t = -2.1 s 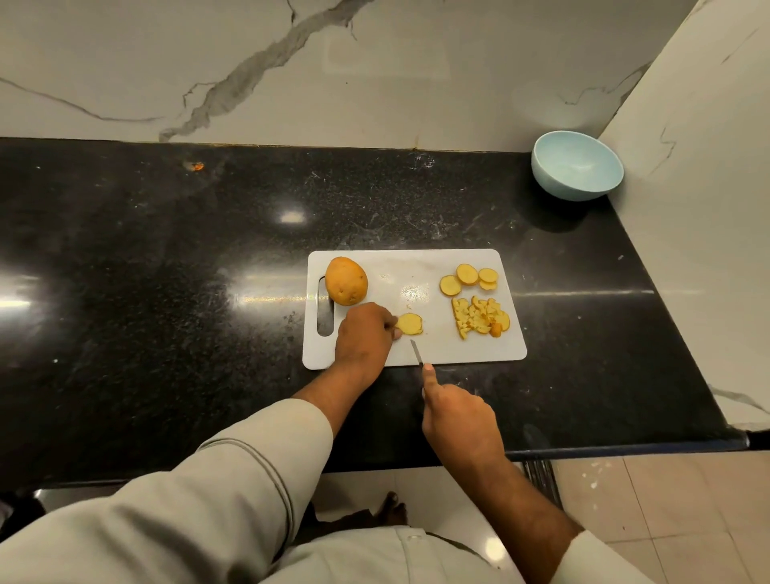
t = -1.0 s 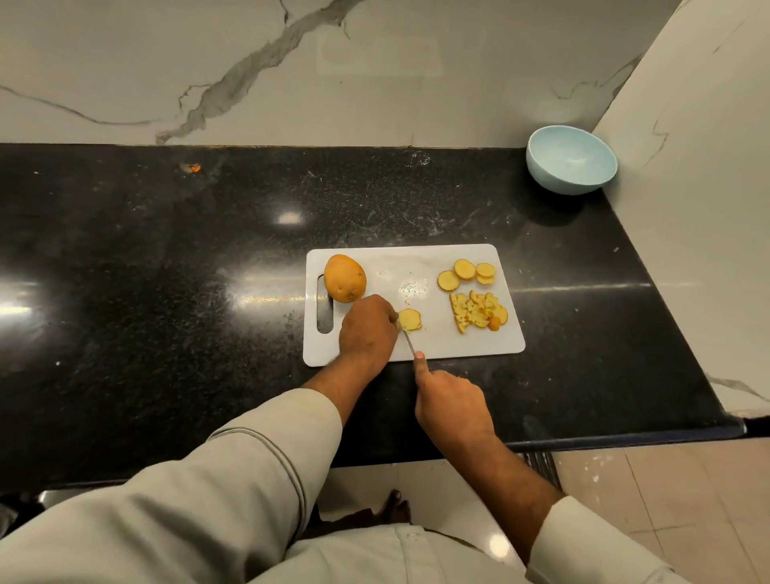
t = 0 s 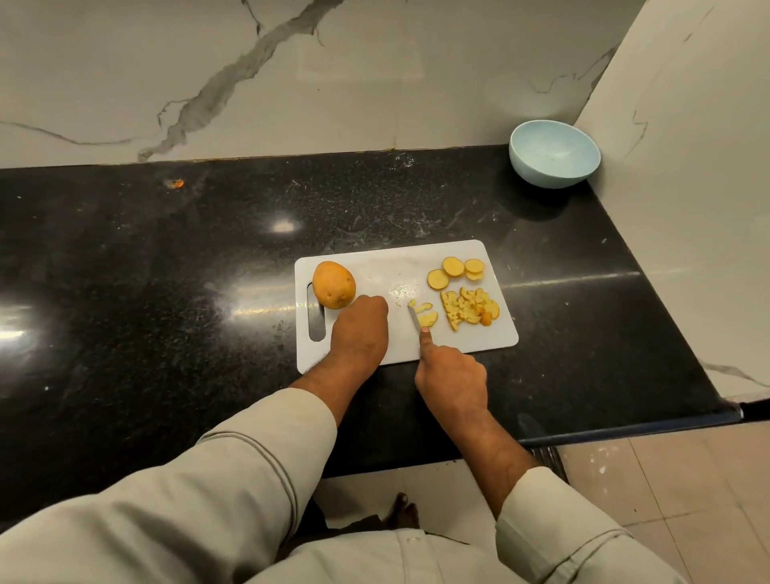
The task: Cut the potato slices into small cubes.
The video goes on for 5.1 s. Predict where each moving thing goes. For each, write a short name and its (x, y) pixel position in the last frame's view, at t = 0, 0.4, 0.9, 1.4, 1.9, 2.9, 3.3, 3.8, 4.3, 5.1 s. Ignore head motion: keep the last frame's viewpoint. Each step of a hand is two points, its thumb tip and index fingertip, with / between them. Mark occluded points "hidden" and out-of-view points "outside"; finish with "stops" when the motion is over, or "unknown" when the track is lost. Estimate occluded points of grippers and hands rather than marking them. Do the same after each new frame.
small knife with yellow handle: (421, 330) (438, 319) (447, 317) (443, 321) (436, 334) (417, 321) (414, 318) (417, 342) (419, 326) (410, 337)
partly cut potato slice: (425, 314) (449, 307) hidden hidden hidden hidden hidden hidden hidden hidden
small stack of potato slices: (438, 279) (438, 279) (439, 273) (409, 291) (397, 314) (402, 311) stops
left hand: (372, 313)/(376, 311) (379, 303)/(384, 299) (448, 276)/(437, 260) (409, 291)/(409, 280) (407, 316)/(386, 303) (405, 316)/(402, 294) (404, 313)/(399, 300) (401, 311)/(394, 300) (399, 314)/(391, 311) (399, 314)/(395, 305)
right hand: (425, 350)/(425, 315) (444, 337)/(442, 306) (451, 334)/(446, 307) (443, 333)/(444, 308) (428, 341)/(435, 312) (424, 347)/(424, 310) (417, 347)/(419, 308) (422, 378)/(423, 334) (425, 355)/(425, 315) (415, 372)/(415, 328)

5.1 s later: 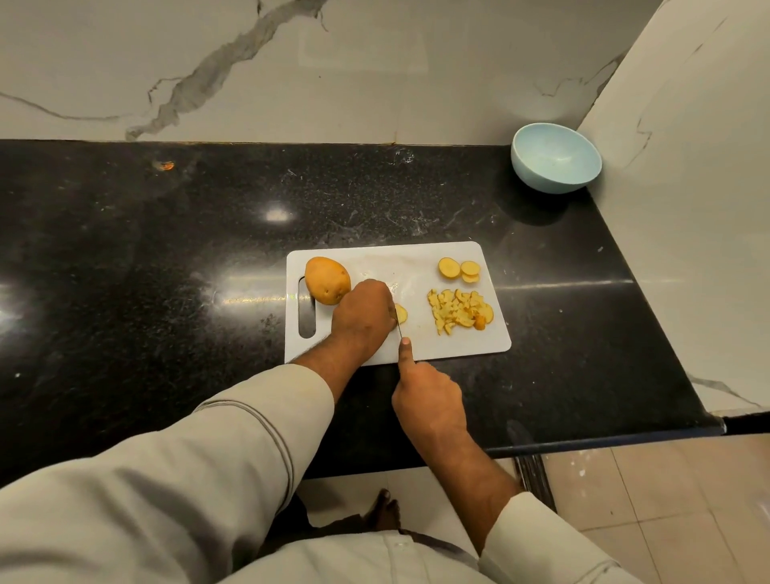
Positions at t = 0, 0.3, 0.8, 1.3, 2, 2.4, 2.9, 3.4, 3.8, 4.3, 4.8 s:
small knife with yellow handle: (402, 338) (410, 354) (398, 321) (396, 335) (393, 321) (389, 320) (403, 362) (390, 326) (387, 323) (408, 359) (431, 351)
left hand: (392, 313)/(388, 304) (392, 317)/(385, 303) (384, 315)/(384, 309) (383, 314)/(386, 311) (380, 315)/(381, 313) (376, 309)/(380, 311) (377, 315)/(379, 309) (376, 313)/(376, 314) (372, 306)/(376, 310) (374, 313)/(375, 311) (411, 310)/(404, 296)
right hand: (406, 374)/(407, 329) (417, 388)/(418, 342) (398, 346)/(404, 310) (398, 367)/(402, 327) (392, 345)/(397, 308) (393, 348)/(396, 308) (404, 394)/(411, 352) (393, 355)/(396, 315) (389, 353)/(392, 309) (412, 393)/(418, 351) (430, 383)/(438, 342)

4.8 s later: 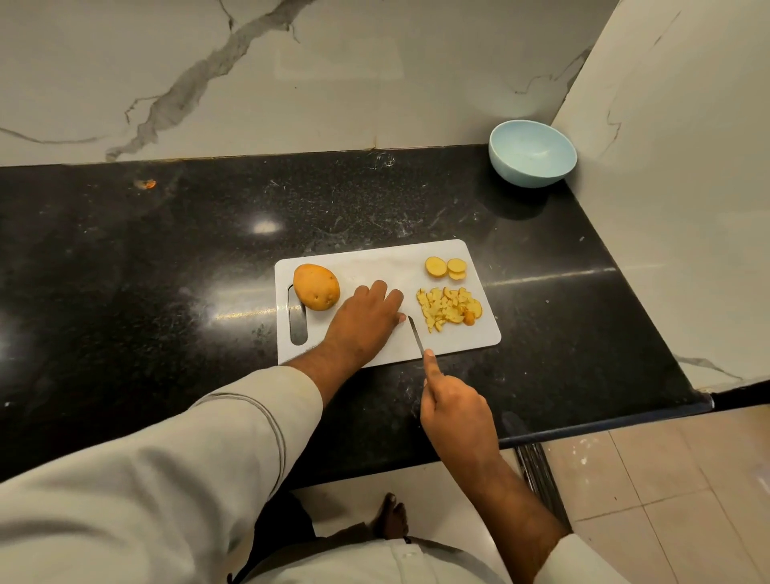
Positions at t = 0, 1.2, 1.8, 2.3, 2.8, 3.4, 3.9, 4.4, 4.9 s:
small knife with yellow handle: (422, 349) (421, 343) (411, 354) (403, 341) (401, 329) (405, 351) (411, 331) stops
left hand: (401, 311)/(393, 298) (392, 329)/(384, 302) (381, 337)/(373, 300) (386, 334)/(371, 313) (381, 329)/(377, 332) (383, 326)/(375, 337) (384, 325)/(372, 338) (386, 326)/(372, 302) (380, 322)/(373, 327)
right hand: (424, 380)/(429, 340) (422, 367)/(425, 330) (411, 377)/(416, 342) (398, 369)/(410, 332) (405, 353)/(408, 317) (405, 380)/(411, 341) (414, 356)/(415, 321) (415, 350)/(406, 317) (419, 351)/(409, 320)

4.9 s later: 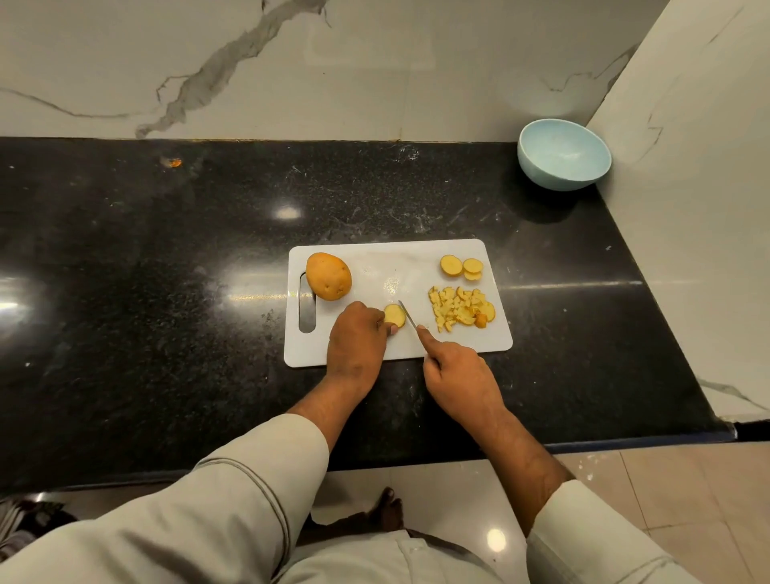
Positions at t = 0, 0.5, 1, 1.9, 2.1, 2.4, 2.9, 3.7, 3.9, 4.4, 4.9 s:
small knife with yellow handle: (416, 326) (417, 330) (405, 325) (418, 354) (408, 328) (399, 323) (402, 336) (394, 327) (394, 326) (398, 348) (390, 340)
left hand: (389, 317)/(381, 322) (401, 328)/(385, 288) (400, 321)/(389, 303) (399, 323)/(387, 302) (395, 323)/(384, 309) (391, 320)/(387, 313) (388, 317)/(383, 312) (390, 323)/(384, 320) (386, 322)/(383, 324) (384, 317)/(380, 316) (371, 316)/(367, 303)
right hand: (426, 350)/(418, 317) (423, 355)/(421, 318) (407, 352)/(411, 316) (421, 385)/(426, 342) (411, 355)/(415, 315) (402, 350)/(405, 311) (405, 371)/(408, 326) (396, 357)/(397, 315) (397, 355)/(398, 315) (404, 381)/(404, 337) (395, 371)/(397, 329)

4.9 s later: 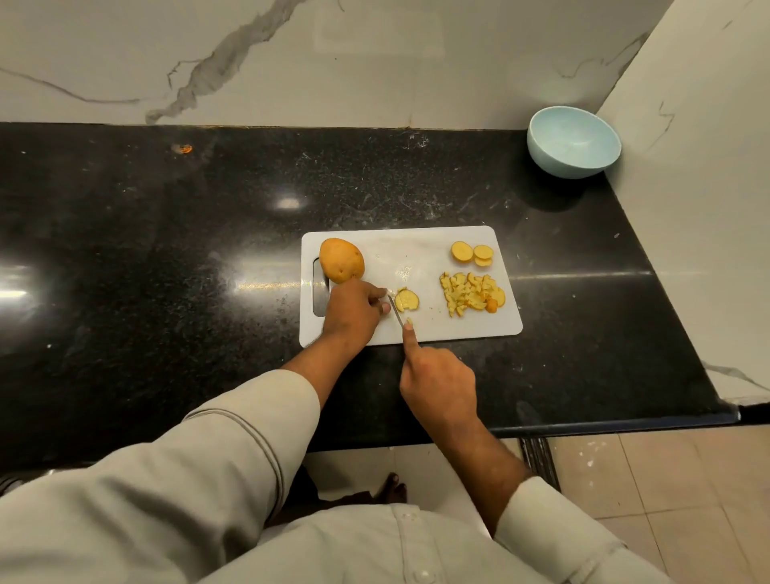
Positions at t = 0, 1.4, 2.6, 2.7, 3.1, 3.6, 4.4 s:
small knife with yellow handle: (403, 324) (447, 299) (423, 293) (423, 293) (428, 317) (414, 317) (407, 314)
round potato slice: (462, 250) (468, 248) (400, 266) (400, 266) (396, 302) stops
left hand: (384, 301)/(379, 289) (472, 263)/(463, 233) (404, 270)/(401, 254) (405, 272)/(401, 252) (408, 317)/(398, 277) (398, 313)/(390, 286) (396, 308)/(393, 289)
right hand: (408, 354)/(410, 313) (447, 318)/(452, 285) (428, 314)/(429, 280) (428, 312)/(430, 279) (431, 333)/(436, 305) (411, 337)/(420, 305) (408, 347)/(415, 305)

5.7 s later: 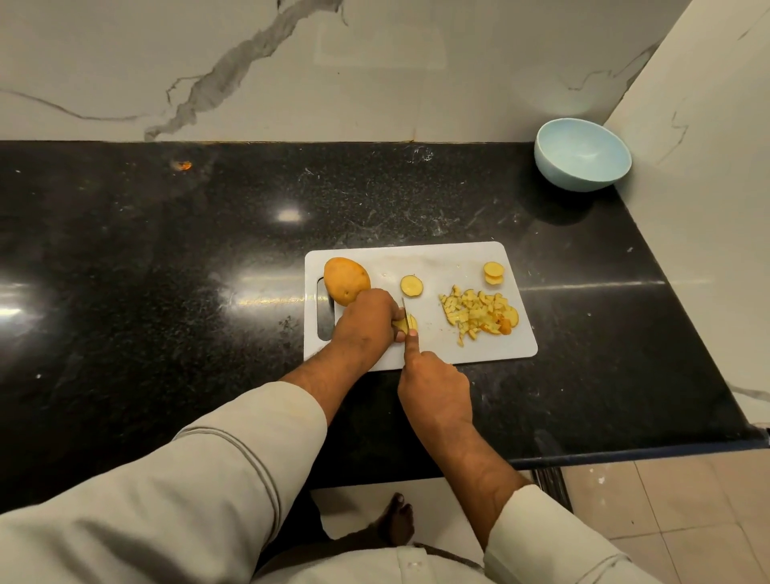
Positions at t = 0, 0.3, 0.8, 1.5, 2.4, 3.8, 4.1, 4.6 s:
small knife with yellow handle: (409, 330) (415, 360) (410, 335) (405, 338) (402, 331) (399, 337) (398, 332) (404, 360)
left hand: (401, 325)/(395, 310) (395, 323)/(395, 308) (396, 327)/(395, 314) (390, 328)/(389, 332) (390, 323)/(390, 327) (387, 324)/(387, 330) stops
right hand: (414, 360)/(414, 318) (415, 391)/(419, 349) (410, 360)/(414, 322) (408, 364)/(408, 325) (404, 356)/(407, 319) (401, 362)/(405, 322) (400, 358)/(403, 318) (407, 388)/(406, 347)

